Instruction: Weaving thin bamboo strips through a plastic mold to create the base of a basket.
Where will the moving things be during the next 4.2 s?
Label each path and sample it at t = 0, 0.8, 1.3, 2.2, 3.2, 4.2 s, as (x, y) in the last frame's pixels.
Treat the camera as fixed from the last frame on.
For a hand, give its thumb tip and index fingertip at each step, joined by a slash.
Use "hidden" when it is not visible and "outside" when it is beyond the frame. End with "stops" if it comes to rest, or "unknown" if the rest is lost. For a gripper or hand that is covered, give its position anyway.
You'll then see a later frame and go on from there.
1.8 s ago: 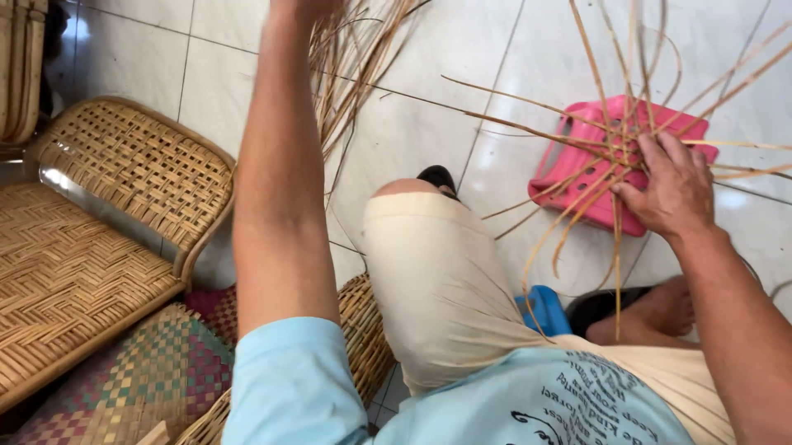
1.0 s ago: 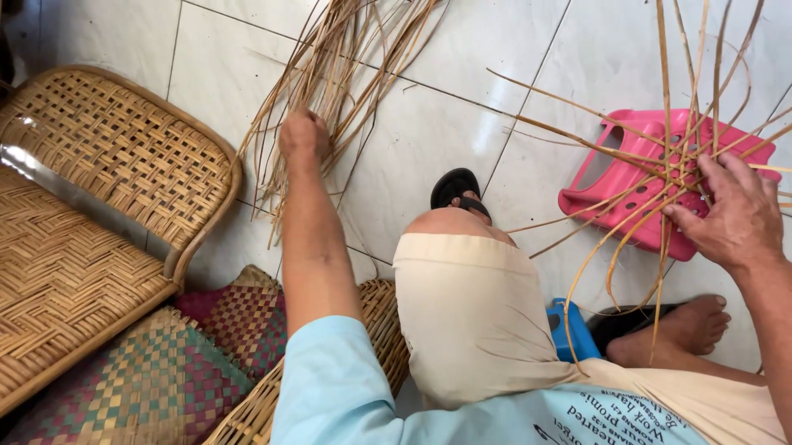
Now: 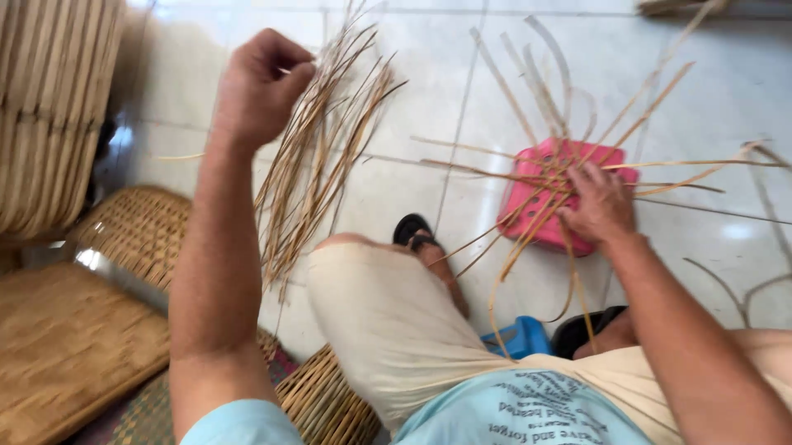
thin bamboo strip: (317, 62) (558, 182) (592, 171) (574, 158) (579, 164) (581, 156)
left hand: (314, 70)/(307, 68) (486, 192)/(487, 183) (562, 177)/(550, 191) (570, 146)/(563, 150) (567, 160)/(561, 158) (575, 149)/(565, 152)
right hand: (559, 211)/(569, 168) (568, 181)/(566, 177) (561, 196)/(567, 176) (557, 212)/(568, 178) (555, 215)/(568, 179) (565, 192)/(571, 179)

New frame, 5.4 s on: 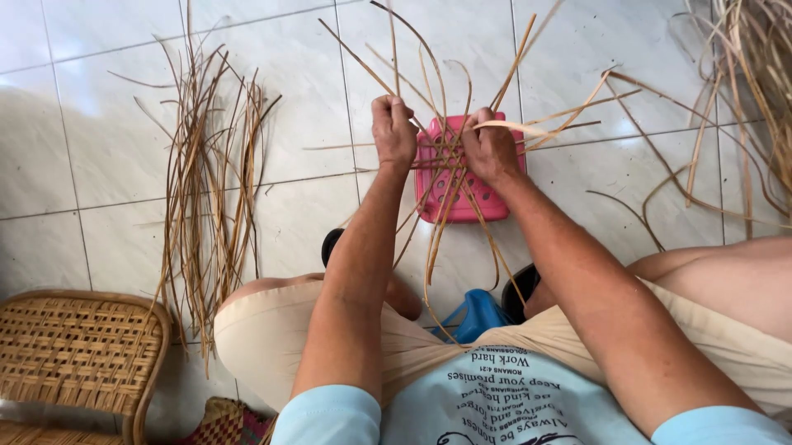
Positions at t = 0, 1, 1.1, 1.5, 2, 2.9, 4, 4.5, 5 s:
thin bamboo strip: (476, 126) (471, 132) (469, 129) (465, 135) (461, 140) (463, 140) (462, 137) (471, 134) (487, 134)
woven bamboo basket base with radiating spokes: (448, 148) (456, 156) stops
left hand: (396, 98)/(401, 103) (452, 129)/(455, 130) (456, 124)/(452, 131) (458, 131)/(453, 132) (466, 150)/(457, 135) (464, 148)/(457, 136) (453, 145)/(450, 137) (446, 136)/(449, 136) (477, 114)/(479, 96)
right hand: (466, 128)/(467, 127) (470, 159)/(473, 135) (471, 158)/(472, 140) (470, 158)/(468, 124) (467, 159)/(472, 131) (465, 159)/(470, 134) (473, 159)/(455, 134) (468, 162)/(457, 132) (461, 165)/(462, 147)

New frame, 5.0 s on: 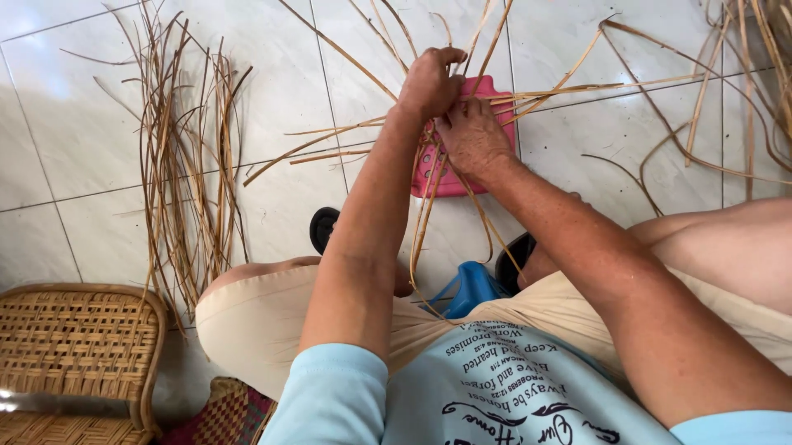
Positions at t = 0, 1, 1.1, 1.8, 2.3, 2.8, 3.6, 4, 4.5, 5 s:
thin bamboo strip: (470, 100) (473, 96) (473, 101) (452, 102) (441, 104) (438, 103) (429, 107) (435, 105) (462, 99) (466, 98)
left hand: (459, 79)/(460, 58) (455, 81)/(437, 60) (449, 78)/(435, 66) (424, 77)/(409, 57) (430, 102)/(430, 101) (432, 107)/(434, 96) (408, 120)/(403, 123) (402, 115)/(405, 110) (427, 92)/(397, 77) (438, 89)/(423, 72)
right hand: (444, 136)/(444, 116) (450, 140)/(449, 131) (448, 140)/(447, 127) (447, 143)/(436, 103) (469, 114)/(440, 88) (460, 120)/(436, 91) (463, 123)/(440, 95) (462, 126)/(439, 96) stops

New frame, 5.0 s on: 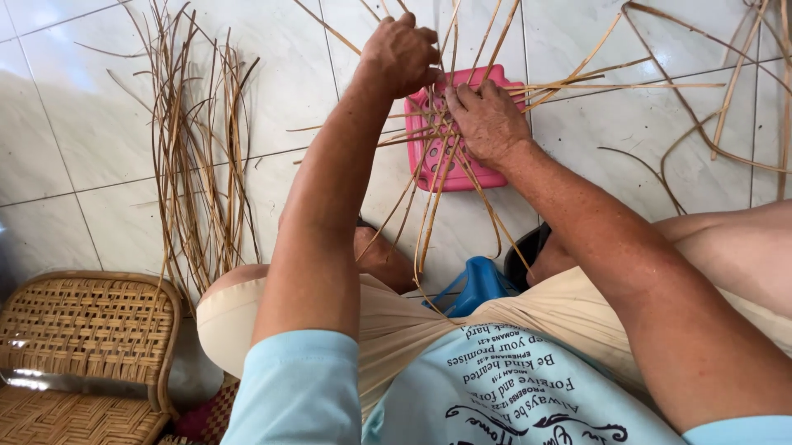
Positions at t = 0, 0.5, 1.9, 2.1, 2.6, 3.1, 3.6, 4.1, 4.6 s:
thin bamboo strip: (476, 89) (482, 87) (469, 90) (462, 94) (461, 92) (454, 96) (455, 99) (456, 99) (461, 96)
left hand: (447, 79)/(432, 61) (422, 71)/(411, 78) (438, 85)/(414, 100) (435, 88)/(425, 112) (436, 118)/(432, 117) (434, 102)/(427, 101) (445, 118)/(438, 92) (447, 108)/(441, 92) (450, 114)/(449, 90)

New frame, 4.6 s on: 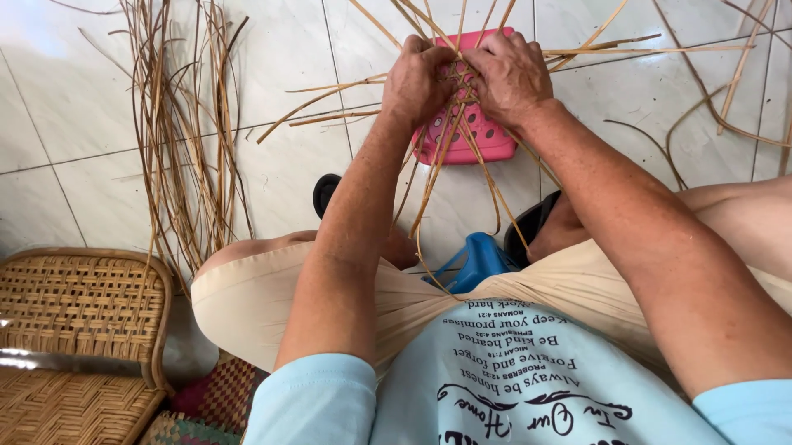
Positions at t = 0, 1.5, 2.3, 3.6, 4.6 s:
thin bamboo strip: (465, 64) (450, 67) (450, 69) (455, 70) (456, 62)
woven bamboo basket base with radiating spokes: (460, 84) (451, 87) stops
left hand: (454, 84)/(453, 57) (440, 89)/(434, 58) (433, 88)/(443, 60) (434, 77)/(445, 63) (421, 69)/(437, 56)
right hand: (476, 80)/(464, 55) (488, 82)/(450, 62) (475, 79)/(451, 62) (467, 85)/(444, 74) (469, 92)/(443, 64)

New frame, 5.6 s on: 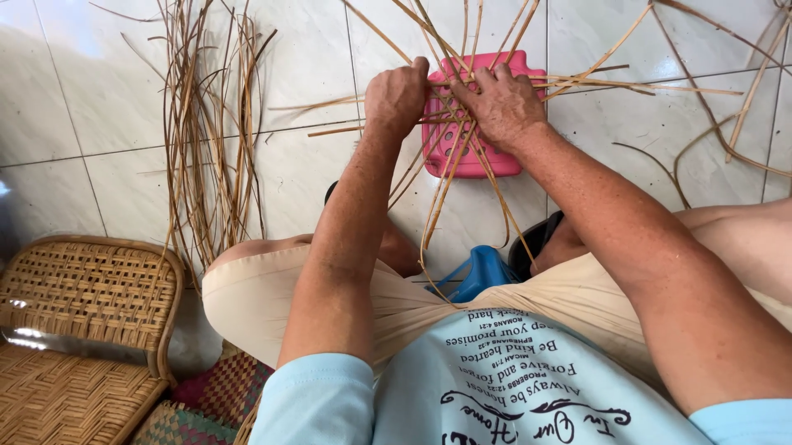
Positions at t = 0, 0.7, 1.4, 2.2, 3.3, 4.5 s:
left hand: (421, 80)/(417, 78) (409, 76)/(413, 65) (447, 50)/(415, 39) (430, 69)/(418, 82) (470, 36)/(451, 10) (449, 76)/(456, 75)

